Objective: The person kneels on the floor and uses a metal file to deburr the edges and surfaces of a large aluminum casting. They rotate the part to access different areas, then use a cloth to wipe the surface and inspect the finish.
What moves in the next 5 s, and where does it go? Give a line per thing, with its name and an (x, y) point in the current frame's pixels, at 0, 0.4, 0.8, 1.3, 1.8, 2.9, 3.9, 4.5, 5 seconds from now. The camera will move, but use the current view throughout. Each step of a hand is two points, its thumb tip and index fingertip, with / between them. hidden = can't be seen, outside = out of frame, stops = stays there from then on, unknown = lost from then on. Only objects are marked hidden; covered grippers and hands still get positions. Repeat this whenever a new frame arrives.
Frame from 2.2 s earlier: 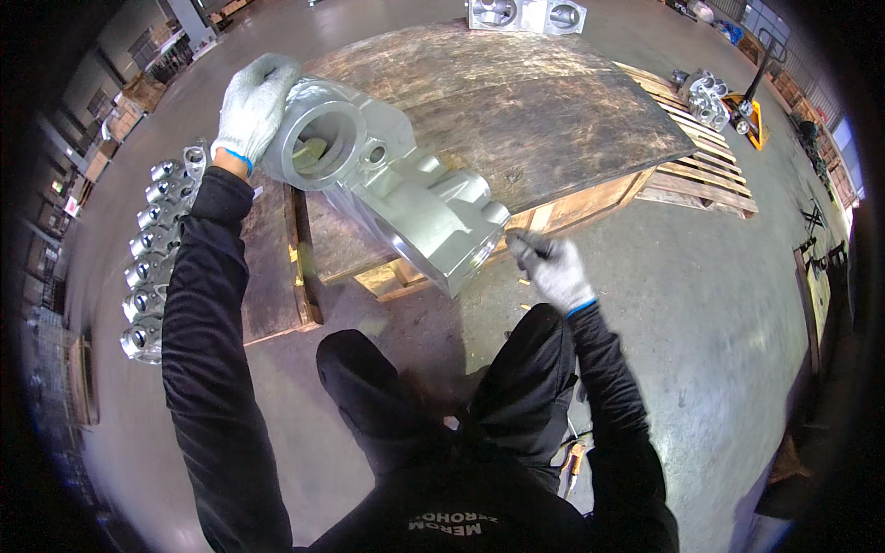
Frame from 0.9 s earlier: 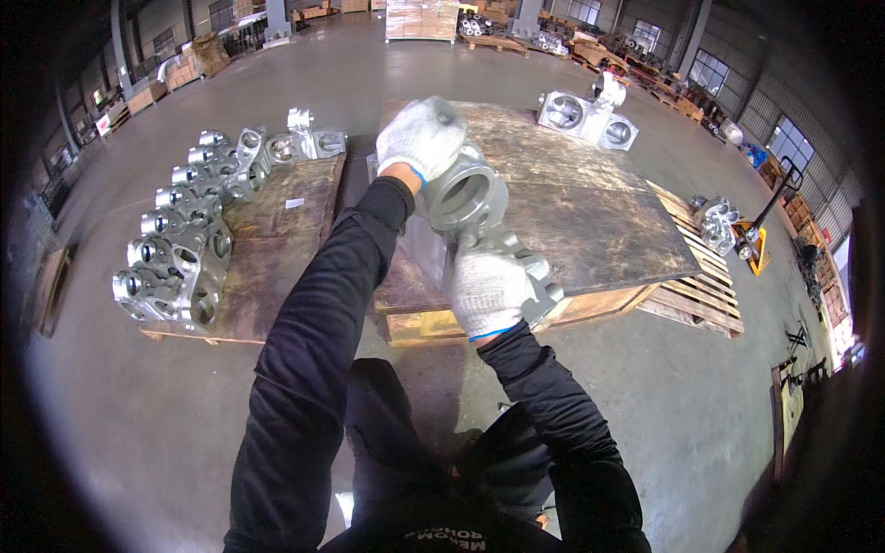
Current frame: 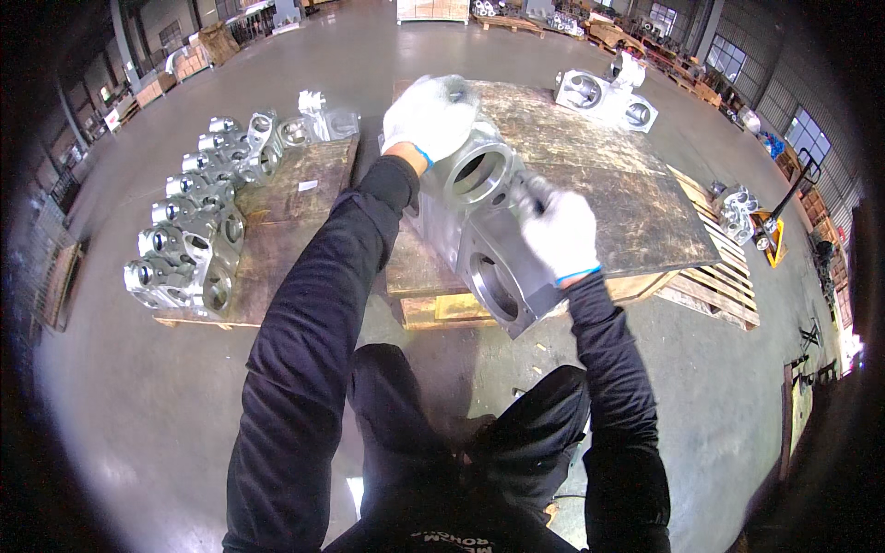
large aluminum casting: (477, 218) (476, 213) (467, 213) (501, 220) (496, 204) (486, 216) (488, 218) (486, 223) (482, 225)
small blue-handled deburring tool: (530, 196) (542, 212) (568, 244) (530, 339) (501, 309) (495, 294) (533, 307) (505, 306) (525, 298)
left hand: (472, 100)/(458, 90) (457, 97)/(429, 81) (441, 96)/(403, 94) (507, 104)/(482, 76) (462, 133)/(418, 109) (442, 197)/(418, 207) (434, 204)/(422, 198) (427, 209)/(422, 205) (424, 209)/(419, 203)
right hand: (517, 192)/(524, 181) (526, 218)/(537, 209) (559, 241)/(553, 243) (520, 327)/(519, 312) (494, 318)/(504, 298) (490, 296)/(497, 291) (528, 311)/(536, 295) (502, 300)/(509, 298) (518, 288)/(520, 281)

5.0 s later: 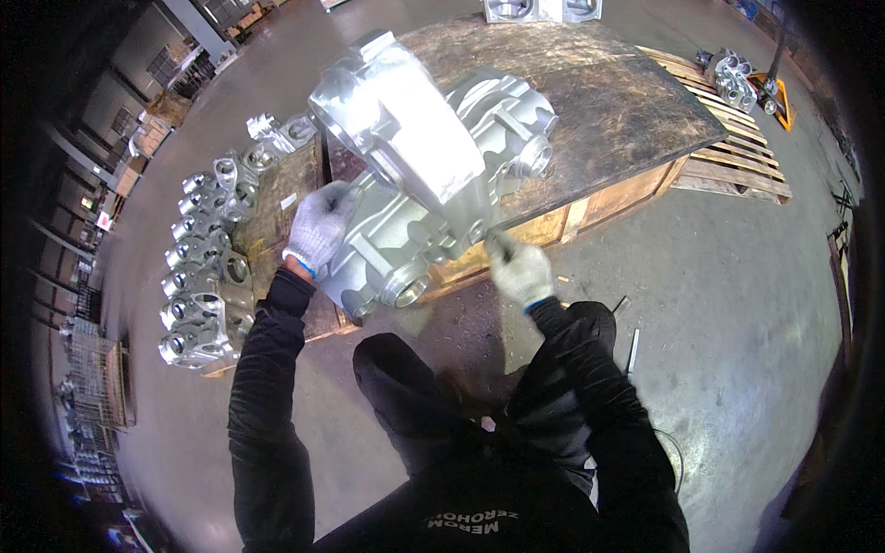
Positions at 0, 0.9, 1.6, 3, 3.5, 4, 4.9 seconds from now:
large aluminum casting: (423, 187) (437, 176) (438, 173) (422, 185) stops
small blue-handled deburring tool: (501, 246) (561, 188) (571, 173) (563, 228) (552, 242) stops
left hand: (353, 198)/(351, 192) (405, 38)/(368, 38) (411, 41)/(367, 40) (370, 73)/(345, 42) (355, 78)/(341, 46) (352, 81)/(340, 46) (344, 83)/(343, 44)
right hand: (486, 239)/(491, 228) (550, 187)/(558, 181) (557, 170)/(560, 163) (555, 233)/(559, 216) (546, 241)/(546, 230) (545, 239)/(551, 229) (543, 248)/(546, 231)

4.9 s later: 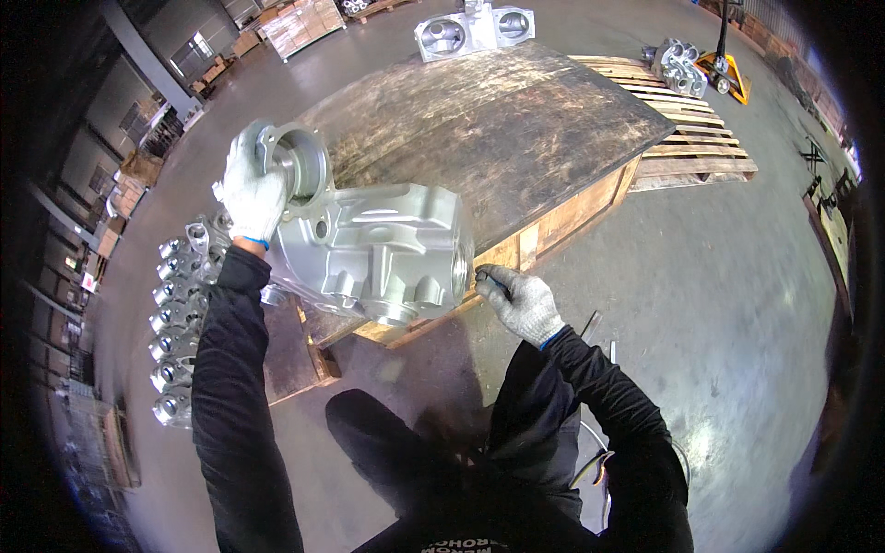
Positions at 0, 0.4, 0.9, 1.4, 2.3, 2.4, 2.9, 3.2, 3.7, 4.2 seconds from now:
large aluminum casting: (359, 242) (359, 240) (344, 242) (331, 243) (324, 246) (329, 243) (326, 235) (338, 237) stops
small blue-handled deburring tool: (491, 281) (484, 224) (467, 278) (390, 181) (356, 139) (351, 133) (330, 108) (398, 153) (390, 177) (406, 204)
left hand: (273, 161)/(267, 125) (281, 148)/(276, 114) (282, 150)/(279, 114) (295, 135)/(289, 117) (279, 137)/(292, 113) (282, 137)/(291, 110) (270, 141)/(290, 114) (281, 142)/(289, 115) (282, 142)/(283, 123) (283, 139)/(282, 124)
right hand: (482, 287)/(485, 270) (457, 239)/(473, 220) (430, 291)/(460, 249) (385, 181)/(392, 166) (334, 216)/(343, 208) (309, 207)/(319, 198) (326, 123)/(346, 113) (380, 156)/(385, 147) (383, 184)/(375, 174) (409, 208)/(387, 191)

